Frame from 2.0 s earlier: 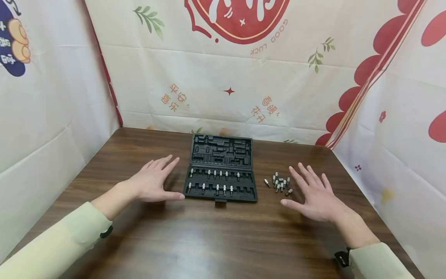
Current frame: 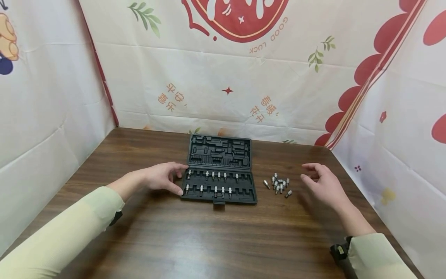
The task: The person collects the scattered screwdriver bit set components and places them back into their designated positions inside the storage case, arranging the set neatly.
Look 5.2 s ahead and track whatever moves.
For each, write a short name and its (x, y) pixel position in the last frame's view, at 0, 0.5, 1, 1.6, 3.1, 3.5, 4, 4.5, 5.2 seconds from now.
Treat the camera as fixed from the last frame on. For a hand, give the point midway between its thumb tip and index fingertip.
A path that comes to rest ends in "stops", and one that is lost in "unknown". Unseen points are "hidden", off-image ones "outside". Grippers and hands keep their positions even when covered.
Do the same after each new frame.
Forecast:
right hand: (309, 171) (309, 171) (300, 170) (286, 175) (274, 183) (275, 186) (278, 183) (276, 178) (276, 179)

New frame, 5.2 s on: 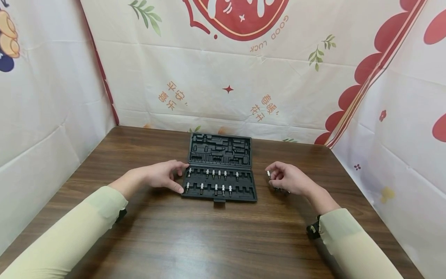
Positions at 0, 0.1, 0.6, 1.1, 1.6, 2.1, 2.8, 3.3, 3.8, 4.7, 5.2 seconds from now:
silver screwdriver bit socket: (268, 174) (268, 174) (268, 167) (261, 162) (254, 159) (246, 158) (242, 158) (235, 158) (225, 157) (204, 161) (198, 167)
right hand: (276, 177) (276, 177) (274, 170) (267, 164) (260, 161) (251, 161) (247, 160) (240, 161) (231, 160) (210, 163) (205, 169)

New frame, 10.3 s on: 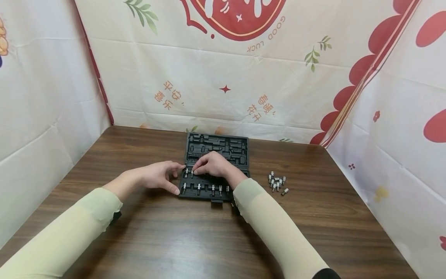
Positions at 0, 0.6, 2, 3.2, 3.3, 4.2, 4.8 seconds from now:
silver screwdriver bit socket: (285, 191) (285, 191) (285, 191) (285, 191) (285, 191) (287, 191) (287, 181)
right hand: (200, 171) (202, 170) (274, 172) (293, 195) (293, 195) (293, 196) (292, 184)

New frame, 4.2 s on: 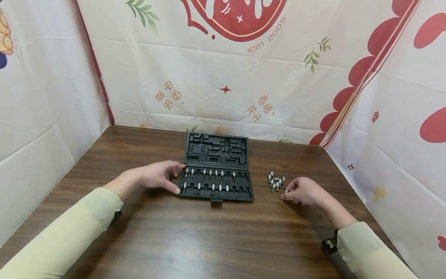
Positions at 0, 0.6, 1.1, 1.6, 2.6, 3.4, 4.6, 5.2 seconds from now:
silver screwdriver bit socket: (286, 191) (286, 181) (283, 176) (273, 173) (248, 162) (220, 158) (201, 165) (199, 170)
right hand: (292, 196) (292, 184) (288, 178) (279, 175) (254, 164) (226, 160) (207, 168) (205, 172)

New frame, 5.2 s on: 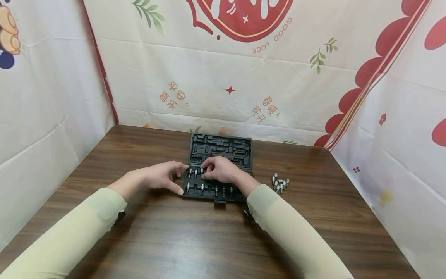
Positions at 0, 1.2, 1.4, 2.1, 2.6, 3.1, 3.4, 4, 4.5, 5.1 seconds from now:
right hand: (208, 173) (210, 172) (210, 173) (211, 172) (212, 171) (219, 168) (228, 171) (256, 170) (283, 173) (296, 179)

